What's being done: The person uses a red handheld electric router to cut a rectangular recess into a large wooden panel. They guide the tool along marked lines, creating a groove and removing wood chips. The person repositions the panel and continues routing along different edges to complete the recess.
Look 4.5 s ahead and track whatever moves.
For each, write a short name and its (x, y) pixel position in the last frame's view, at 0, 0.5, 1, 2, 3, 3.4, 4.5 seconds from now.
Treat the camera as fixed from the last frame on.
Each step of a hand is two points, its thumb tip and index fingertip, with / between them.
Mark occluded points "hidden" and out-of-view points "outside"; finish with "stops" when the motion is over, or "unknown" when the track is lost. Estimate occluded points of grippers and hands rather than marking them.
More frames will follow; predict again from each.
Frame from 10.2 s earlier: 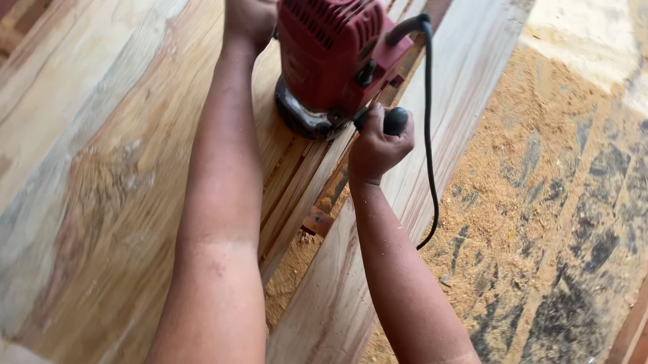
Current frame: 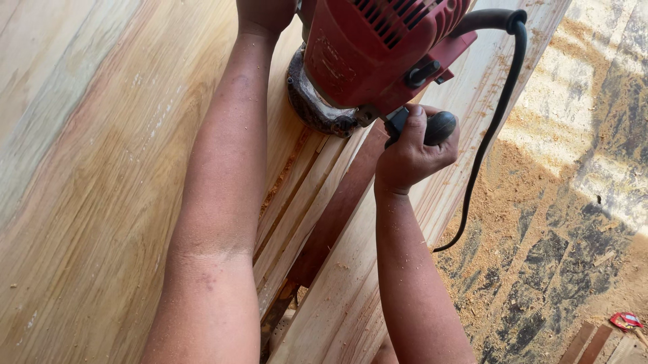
red electric router: (364, 53) (389, 13) outside outside outside outside outside
right hand: (421, 108)/(414, 114) (442, 76)/(436, 81) (463, 36)/(458, 44) outside outside outside outside

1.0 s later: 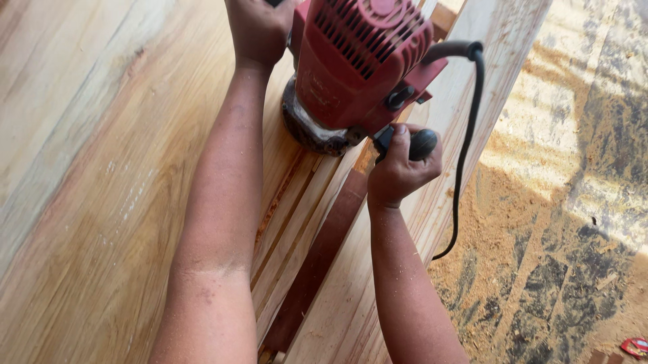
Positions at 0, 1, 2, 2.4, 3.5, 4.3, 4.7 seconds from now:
red electric router: (346, 69) (385, 3) outside outside outside (402, 1) outside
right hand: (405, 127)/(401, 133) (432, 71)/(427, 83) (428, 65)/(427, 77) (449, 85)/(446, 70) outside outside outside

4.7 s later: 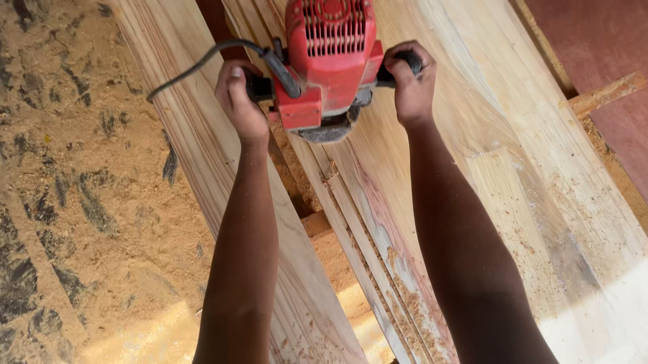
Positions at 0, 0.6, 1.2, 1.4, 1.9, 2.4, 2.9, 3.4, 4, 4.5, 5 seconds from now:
red electric router: (326, 65) (328, 75) (337, 82) (341, 90) (351, 106) (361, 128) (376, 156) (380, 170) (398, 212) (414, 229) (426, 251)
left hand: (235, 68)/(252, 74) (234, 69)/(252, 75) (242, 81)/(261, 84) (247, 90)/(265, 92) (257, 111)/(274, 110) (267, 133)/(284, 129) (282, 160)/(297, 156) (285, 168)/(299, 165) (303, 208)/(317, 200) (317, 230)/(330, 219) (327, 252)/(341, 240)
right hand: (391, 62)/(387, 60) (395, 57)/(391, 59) (401, 67)/(396, 68) (405, 75)/(401, 77) (415, 95)/(411, 96) (426, 113)/(420, 114) (440, 139)/(434, 138) (445, 145)/(440, 145) (462, 179)/(455, 178) (475, 200)/(468, 199) (488, 225)/(480, 223)

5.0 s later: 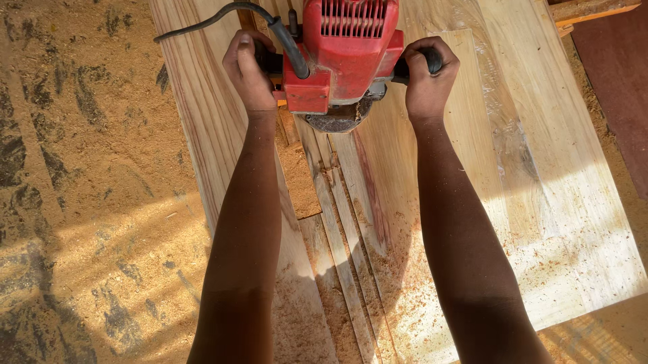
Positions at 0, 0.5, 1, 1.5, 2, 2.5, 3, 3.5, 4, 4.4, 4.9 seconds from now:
red electric router: (342, 58) (351, 75) (358, 96) (364, 122) (370, 142) (380, 165) (389, 201) (399, 219) (404, 242) (410, 263) (416, 283)
left hand: (244, 39)/(266, 48) (251, 63)/(273, 71) (258, 88)/(279, 92) (266, 114)/(286, 115) (272, 139)/(291, 140) (279, 160)/(297, 159) (289, 192)/(308, 190) (295, 214)/(314, 211) (302, 242)/(322, 235) (308, 262)/(328, 256) (315, 284)/(333, 276)
right hand: (415, 56)/(408, 56) (423, 77)/(416, 79) (428, 101)/(422, 100) (435, 123)/(429, 122) (442, 146)/(435, 146) (451, 167)/(443, 165) (463, 199)/(453, 197) (469, 218)/(460, 218) (477, 247)/(467, 241) (484, 266)/(475, 261) (487, 281)/(480, 282)

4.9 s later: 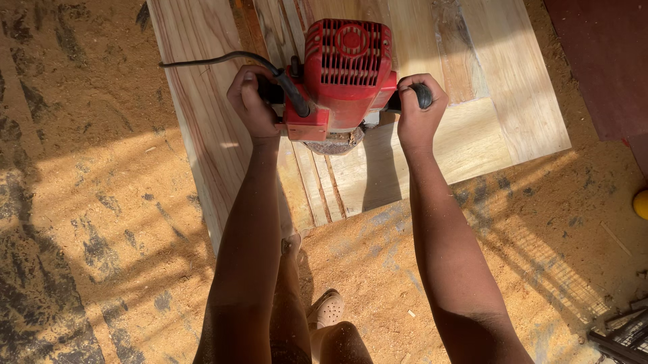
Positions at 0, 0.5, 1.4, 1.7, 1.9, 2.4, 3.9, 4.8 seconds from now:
red electric router: (342, 85) (348, 100) (355, 126) (356, 128) (356, 130) (362, 139) (363, 167) (366, 186)
left hand: (249, 74)/(269, 80) (254, 90)/(274, 94) (263, 115)/(280, 120) (263, 120)/(280, 122) (263, 122)/(281, 125) (266, 129)/(285, 136) (273, 165)/(293, 166) (282, 187)/(302, 185)
right hand: (406, 88)/(401, 90) (410, 103)/(405, 105) (418, 127)/(413, 128) (419, 130)/(413, 131) (419, 132)/(414, 132) (423, 141)/(418, 141) (429, 166)/(425, 168) (432, 178)/(427, 180)

